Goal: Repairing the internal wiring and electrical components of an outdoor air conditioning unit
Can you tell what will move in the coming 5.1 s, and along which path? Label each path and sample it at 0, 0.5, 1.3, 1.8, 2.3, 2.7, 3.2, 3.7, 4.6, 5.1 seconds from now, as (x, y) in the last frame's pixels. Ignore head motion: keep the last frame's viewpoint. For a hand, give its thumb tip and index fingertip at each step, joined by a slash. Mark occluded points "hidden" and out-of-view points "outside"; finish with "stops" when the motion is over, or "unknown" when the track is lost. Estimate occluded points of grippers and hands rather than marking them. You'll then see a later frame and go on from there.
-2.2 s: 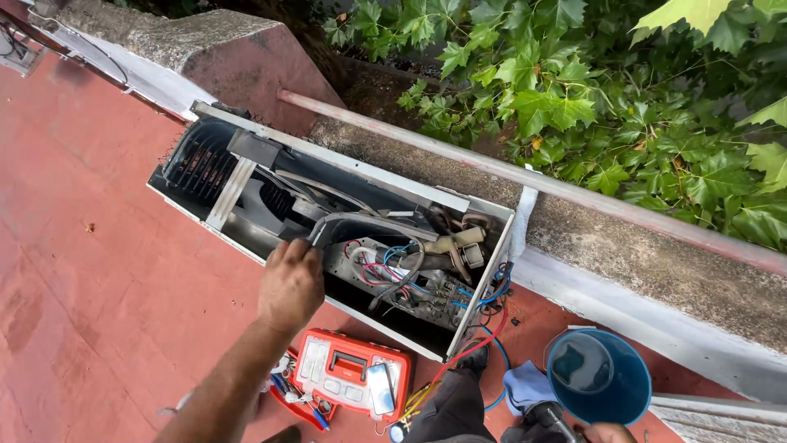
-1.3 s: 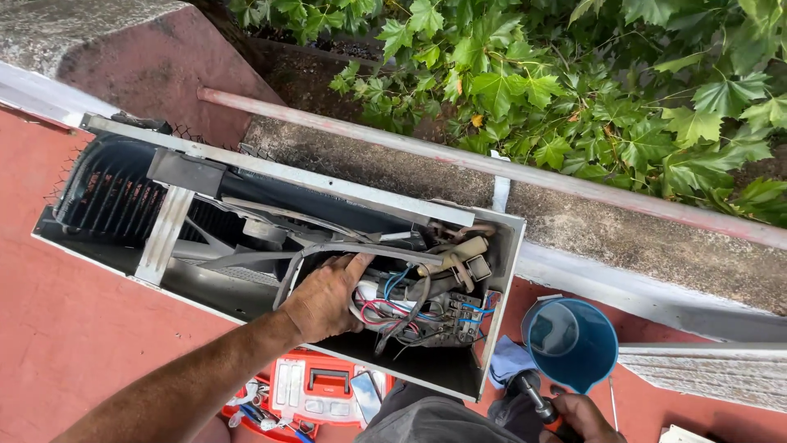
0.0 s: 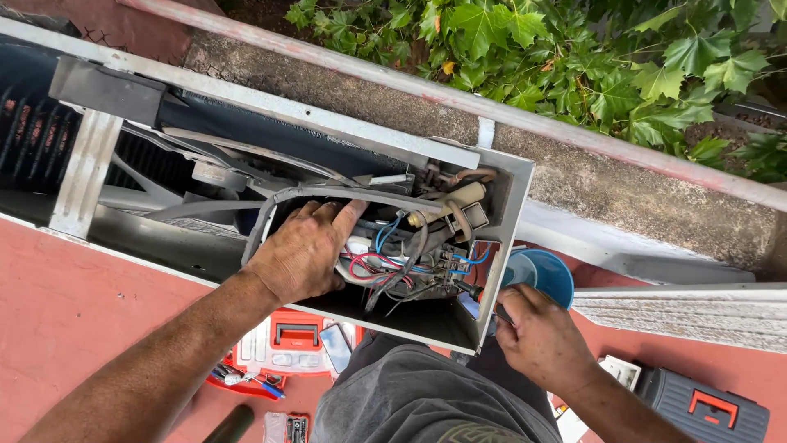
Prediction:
black and orange screwdriver: (494, 304) (507, 304) (516, 290) (517, 295) (511, 297) (509, 298) (503, 297) (482, 299) (537, 312) (528, 347)
metal electrical plate with capacitor and wiring: (386, 262) (396, 259) (417, 261) (396, 262) (400, 265) (397, 261) (398, 262) (400, 264) (399, 261) (394, 252)
left hand: (339, 283)/(361, 202) (343, 269)/(360, 204) (368, 264)/(350, 217) (351, 273)/(336, 217) (356, 267)/(340, 216) (355, 268)/(340, 214) (356, 271)/(343, 211) (364, 269)/(349, 216) (352, 264)/(347, 216) (343, 281)/(331, 219)
right hand: (503, 324)/(497, 304) (516, 317)/(503, 294) (526, 302)/(518, 285) (526, 303)/(521, 291) (520, 309)/(517, 294) (516, 312)/(514, 293) (512, 311)/(508, 293) (509, 303)/(501, 300) (541, 329)/(536, 295) (535, 358)/(521, 331)

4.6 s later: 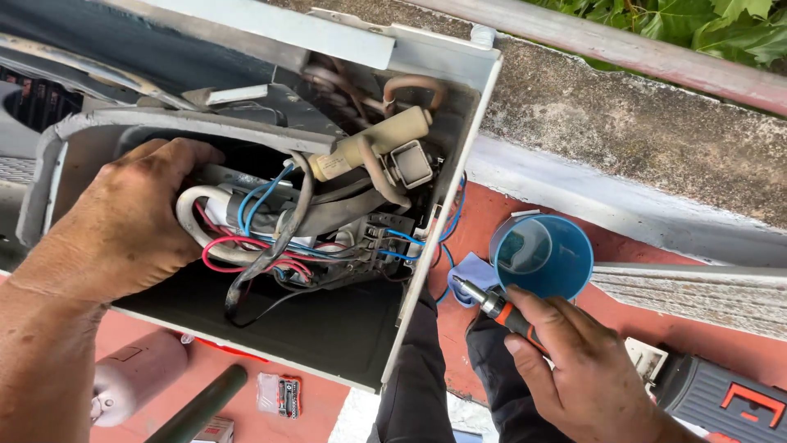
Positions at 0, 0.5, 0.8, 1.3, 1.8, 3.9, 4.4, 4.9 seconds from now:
black and orange screwdriver: (510, 316) (505, 353) (515, 343) (512, 350) (515, 348) hidden hidden hidden
metal electrical plate with capacitor and wiring: (280, 236) (269, 223) (269, 223) (263, 217) (250, 222) (264, 199) (259, 202) (232, 205)
left hand: (224, 238)/(223, 165) (189, 265)/(168, 168) (315, 320)/(354, 280) (353, 259)/(405, 219) (342, 240)/(376, 221) (369, 248)/(378, 231) (352, 246)/(364, 238) (343, 243)/(357, 221)
right hand: (513, 342)/(510, 290) (512, 371)/(500, 330) (520, 362)/(511, 319) (515, 368)/(502, 334) (518, 367)/(504, 333) unknown

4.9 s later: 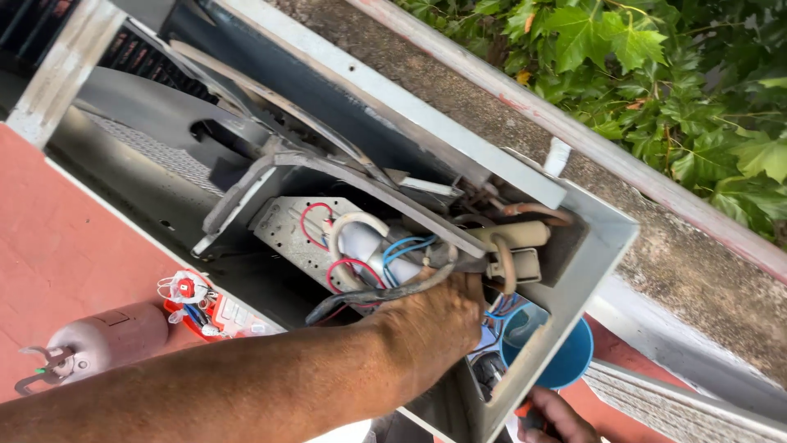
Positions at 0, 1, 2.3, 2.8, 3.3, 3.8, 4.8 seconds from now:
black and orange screwdriver: hidden (548, 366) (504, 327) hidden hidden hidden hidden
left hand: (439, 313)/(450, 294) (409, 305)/(463, 279) (446, 312)/(450, 297) (439, 318)/(449, 300) (456, 327)/(454, 299) (442, 320)/(452, 298) (462, 320)/(470, 296)
right hand: (521, 430)/(515, 387) (546, 383)/(548, 357) (499, 344)/(508, 328) (503, 318)/(520, 322) (500, 336)/(508, 326) (497, 342)/(506, 348) (496, 341)/(511, 337)

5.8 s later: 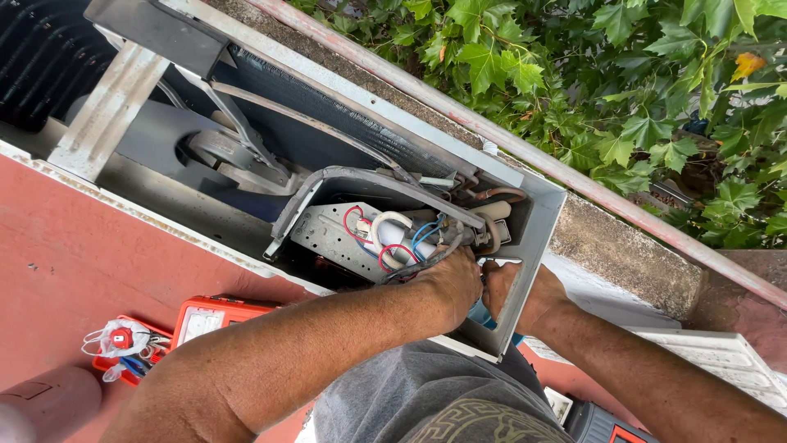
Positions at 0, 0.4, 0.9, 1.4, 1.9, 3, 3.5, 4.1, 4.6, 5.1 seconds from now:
black and orange screwdriver: hidden hidden hidden hidden (497, 288) (489, 292) (496, 298) (505, 305) (498, 291) (496, 288)
right hand: (486, 288)/(493, 290) (499, 303)/(507, 306) (498, 297)/(504, 300) (499, 306)/(496, 296) (498, 281)/(504, 274) (493, 305)/(491, 289) (492, 315)/(493, 305) (483, 295)/(491, 304) (494, 290)/(498, 287) (491, 294)/(496, 284)

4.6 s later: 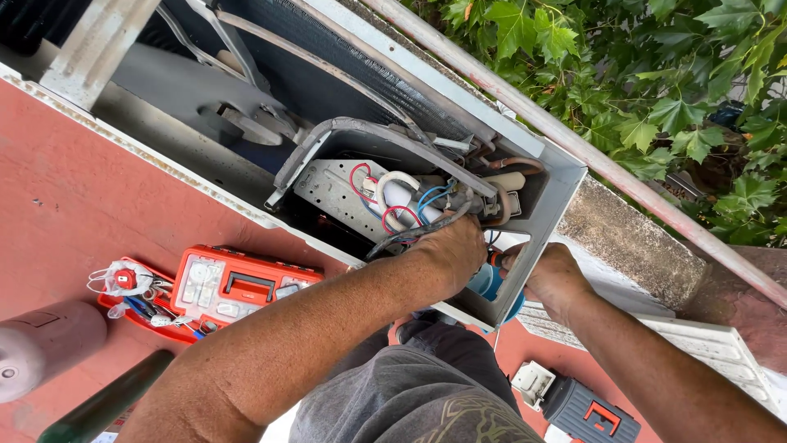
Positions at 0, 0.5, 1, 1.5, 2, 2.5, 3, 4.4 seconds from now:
black and orange screwdriver: (500, 260) (500, 257) (501, 257) (521, 258) (521, 262) (524, 264) (522, 269) (522, 272)
metal electrical plate with capacitor and wiring: (386, 202) (379, 202) (382, 198) (394, 211) (412, 231) stops
left hand: (459, 252)/(461, 248) (454, 255)/(455, 250) (460, 249)/(458, 244) (496, 261)/(486, 267) (521, 320)/(527, 315) (495, 268)/(491, 263) (508, 267)/(473, 246) (507, 259)/(467, 247)
right hand: (497, 259)/(501, 256) (493, 262)/(500, 253) (505, 266)/(501, 265) (509, 277)/(517, 273) (513, 265)/(525, 253) (517, 267)/(524, 255) (519, 275)/(524, 259) (515, 280)/(526, 258)

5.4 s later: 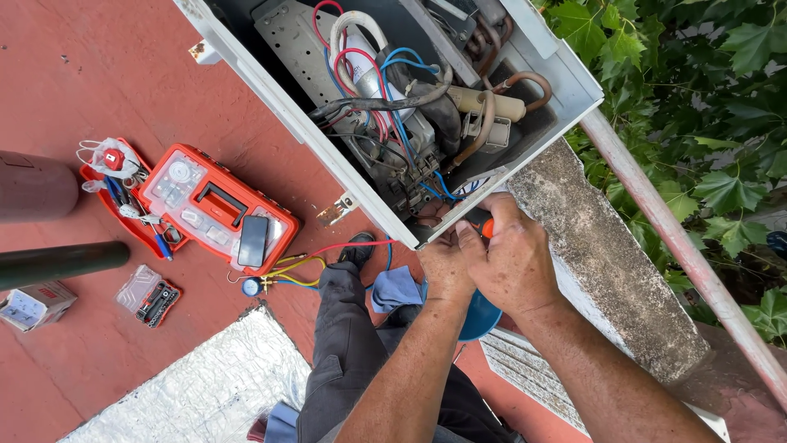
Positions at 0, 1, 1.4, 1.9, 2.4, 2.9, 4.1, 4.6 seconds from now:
black and orange screwdriver: (480, 220) (513, 250) (473, 252) (476, 235) (461, 228) (443, 219) (455, 225) (462, 223)
left hand: (471, 224)/(457, 200) (462, 270)/(437, 229) (449, 270)/(443, 240) (455, 251)/(448, 222) (452, 258)/(450, 232) (458, 263)/(441, 223) (468, 253)/(426, 216) (464, 249)/(432, 224)
right hand: (465, 225)/(481, 207) (512, 257)/(520, 239) (467, 264)/(479, 242) (463, 235)/(476, 217) (444, 227)/(477, 226) (448, 233)/(464, 217) (449, 235)/(461, 216) (456, 233)/(467, 209)

